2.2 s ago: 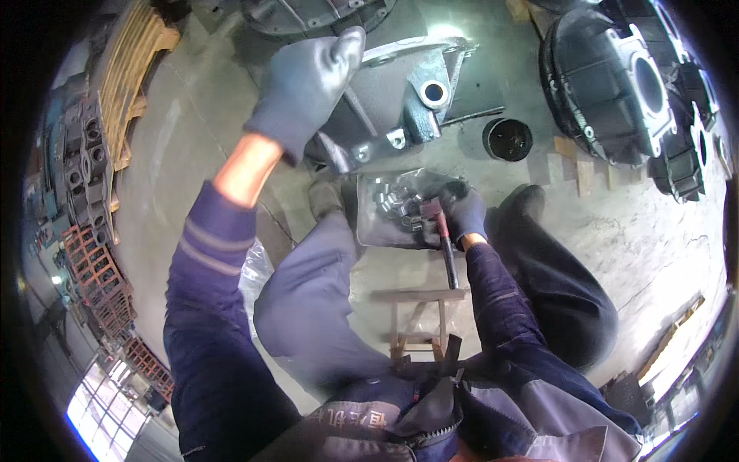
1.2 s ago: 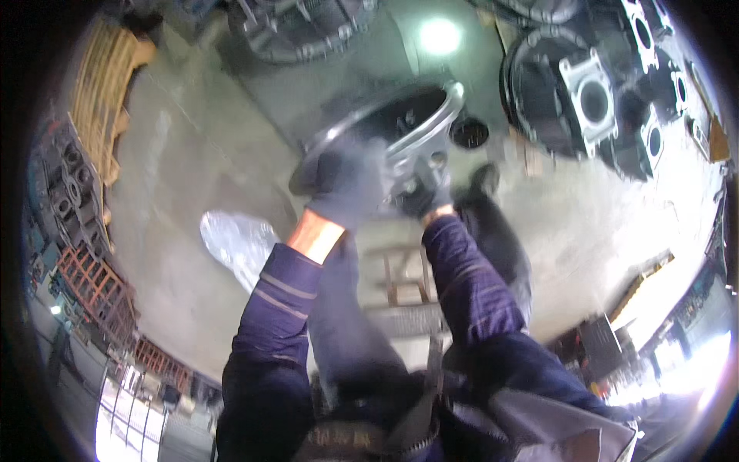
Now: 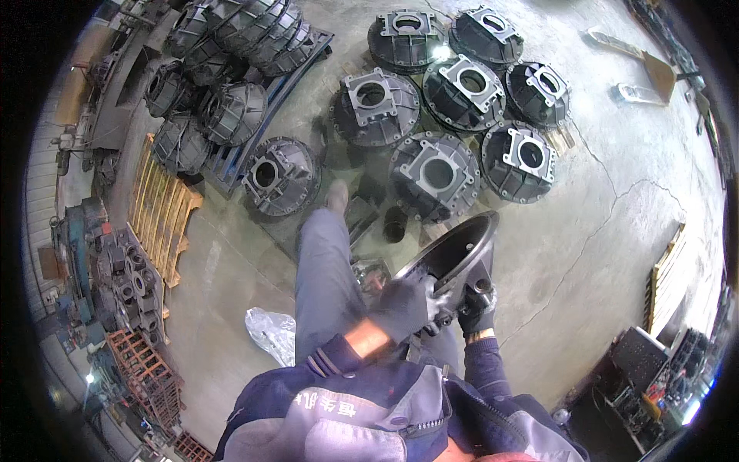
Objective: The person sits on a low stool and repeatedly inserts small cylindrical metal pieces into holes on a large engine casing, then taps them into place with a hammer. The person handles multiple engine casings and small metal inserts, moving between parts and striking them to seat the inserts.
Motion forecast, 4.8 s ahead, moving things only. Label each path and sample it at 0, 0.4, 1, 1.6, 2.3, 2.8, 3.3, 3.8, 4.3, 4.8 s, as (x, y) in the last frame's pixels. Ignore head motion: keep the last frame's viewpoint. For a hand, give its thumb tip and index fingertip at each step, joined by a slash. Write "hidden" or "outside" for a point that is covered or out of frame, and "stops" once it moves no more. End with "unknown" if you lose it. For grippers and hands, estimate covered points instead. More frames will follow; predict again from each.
gray bell-shaped engine casing: (450, 271) (416, 196) (417, 145) (449, 133) (462, 88) stops
left hand: (440, 298)/(427, 288) (388, 199)/(380, 198) (417, 158)/(401, 155) (392, 146)/(385, 135) (263, 319)/(257, 324) (264, 311)/(262, 320) (280, 262)/(276, 264) (304, 386)/(300, 388) (256, 244)/(256, 247) (297, 250)/(296, 257)
right hand: (487, 283)/(467, 277) (455, 203)/(436, 200) (470, 175)/(453, 169) (479, 130)/(474, 129) (462, 95)/(474, 89) (466, 98)/(475, 92) (487, 135)/(499, 133) (465, 187)/(465, 184) (349, 215)/(354, 210) (261, 178)/(277, 176)

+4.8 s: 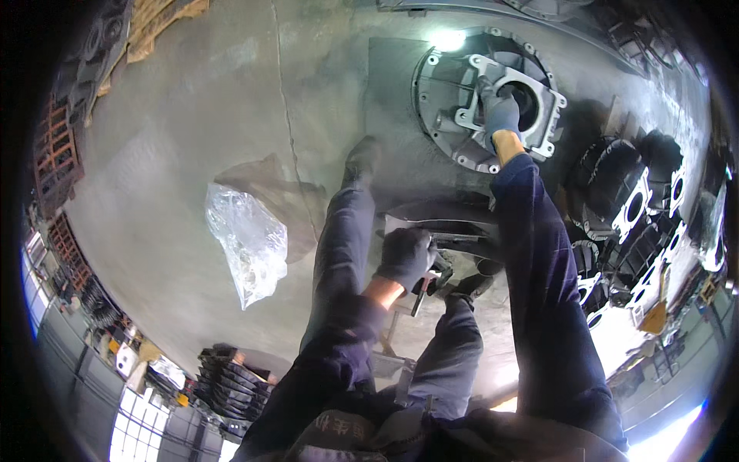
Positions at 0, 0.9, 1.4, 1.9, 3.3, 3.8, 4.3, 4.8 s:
gray bell-shaped engine casing: (485, 99) (518, 303) (483, 272) (474, 247) (469, 246) (457, 244) (466, 310) (453, 332)
small brass-lined metal bushing: hidden hidden hidden hidden hidden hidden (476, 321) (476, 338)
left hand: (435, 243)/(423, 246) (501, 348)/(497, 342) (488, 298)/(467, 288) (482, 257)/(459, 248) (465, 222)/(452, 215) (464, 211)/(450, 195) (471, 304)/(476, 292) (463, 342)/(472, 334)
right hand: (482, 76)/(486, 93) (531, 318)/(521, 300) (451, 279)/(468, 263) (476, 262)/(471, 245) (423, 247)/(426, 243) (420, 251)/(426, 248) (467, 325)/(481, 316) (464, 339)/(479, 327)

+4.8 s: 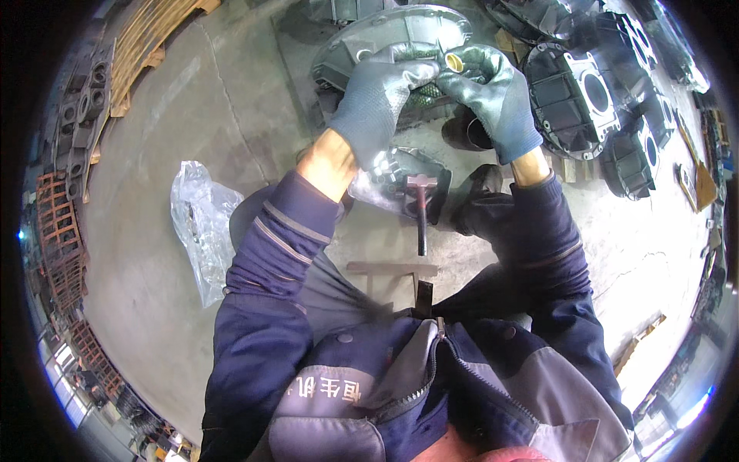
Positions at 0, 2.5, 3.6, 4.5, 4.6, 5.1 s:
gray bell-shaped engine casing: (393, 49) (358, 91) (396, 54) (391, 69) (391, 68) (395, 62)
small brass-lined metal bushing: (454, 62) (477, 136) (390, 42) (376, 46) (375, 47) (368, 49)
left hand: (432, 68)/(436, 54) (295, 22)/(290, 21) (356, 18)/(349, 35) stops
right hand: (440, 78)/(451, 61) (477, 135)/(481, 134) (394, 50)/(403, 35) (373, 48)/(381, 36) stops

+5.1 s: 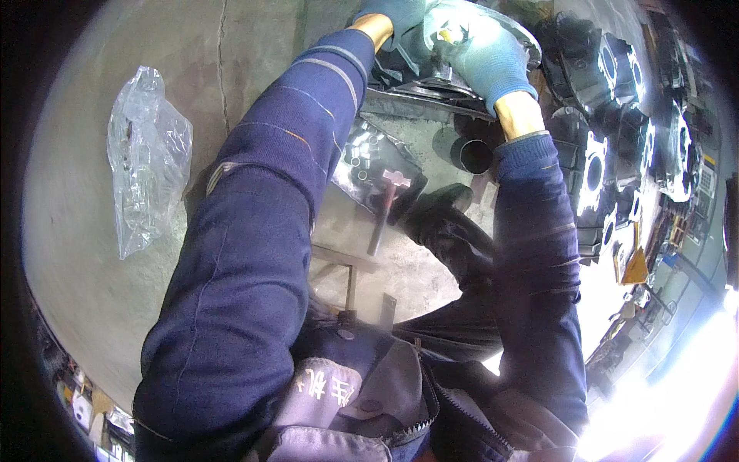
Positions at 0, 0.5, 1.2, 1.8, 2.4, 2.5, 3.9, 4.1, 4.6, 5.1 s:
gray bell-shaped engine casing: (445, 55) (460, 50) (446, 58) (459, 49) (453, 53) (457, 52) (389, 77) (388, 78) (381, 83) (402, 69)
red hammer with black grip: (387, 202) (387, 202) (379, 201) (485, 145) (495, 59) (551, 58) (372, 189) (383, 185) stops
right hand: (450, 33)/(457, 30) (406, 179)/(420, 180) (366, 215)/(365, 221) (458, 185)/(455, 180) (487, 107)/(500, 103) (513, 111)/(528, 112) (366, 202)/(363, 207) (401, 210)/(405, 214) (421, 174)/(424, 176) (385, 185)/(393, 190)

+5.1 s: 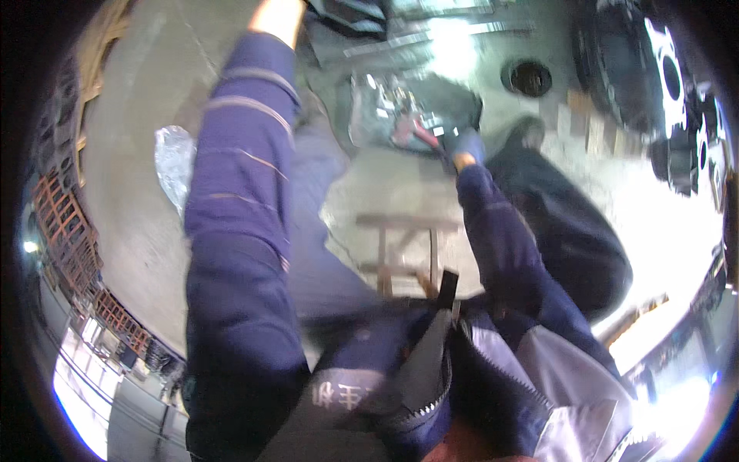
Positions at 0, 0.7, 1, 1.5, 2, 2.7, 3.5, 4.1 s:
gray bell-shaped engine casing: (387, 14) outside outside outside (418, 7) outside stops
red hammer with black grip: (425, 136) (425, 136) (425, 136) (425, 136) (425, 136) (447, 122) hidden hidden
steel cylindrical driver punch: hidden (487, 31) outside outside stops
right hand: (444, 136)/(457, 137) (503, 41)/(489, 36) outside outside (440, 140)/(454, 134) (455, 144)/(461, 157) unknown

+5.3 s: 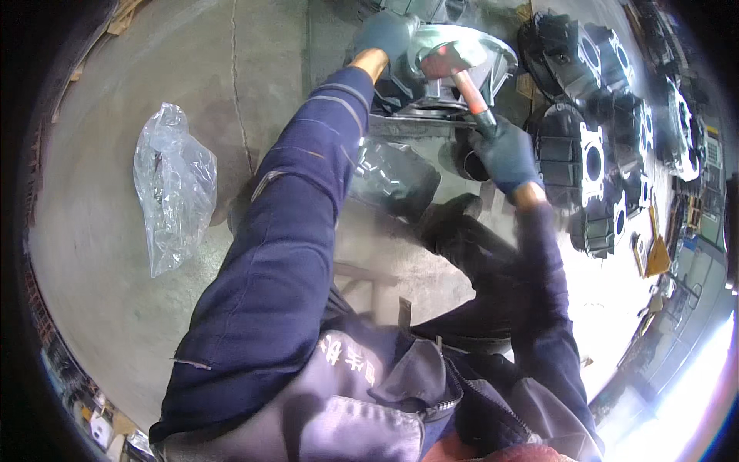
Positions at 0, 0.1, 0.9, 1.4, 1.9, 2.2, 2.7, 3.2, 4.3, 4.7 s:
red hammer with black grip: (465, 83) (487, 55) (688, 95) (690, 95) (695, 91) (498, 53) (482, 63) (483, 74) (404, 188) (396, 193)
left hand: (416, 16)/(398, 25) (415, 17)/(397, 25) (422, 19)/(406, 26) (425, 23)/(411, 26) (423, 22)/(407, 28) (420, 18)/(401, 26) (419, 19)/(403, 28) (421, 26)/(406, 31) (398, 5)/(381, 14) (389, 30)/(371, 38)
right hand: (488, 114)/(495, 107) (507, 118)/(517, 109) (576, 72)/(577, 71) (585, 72)/(581, 64) (615, 62)/(602, 71) (525, 108)/(535, 110) (511, 113)/(522, 111) (500, 121)/(511, 119) (390, 205)/(387, 212) (427, 107)/(448, 92)

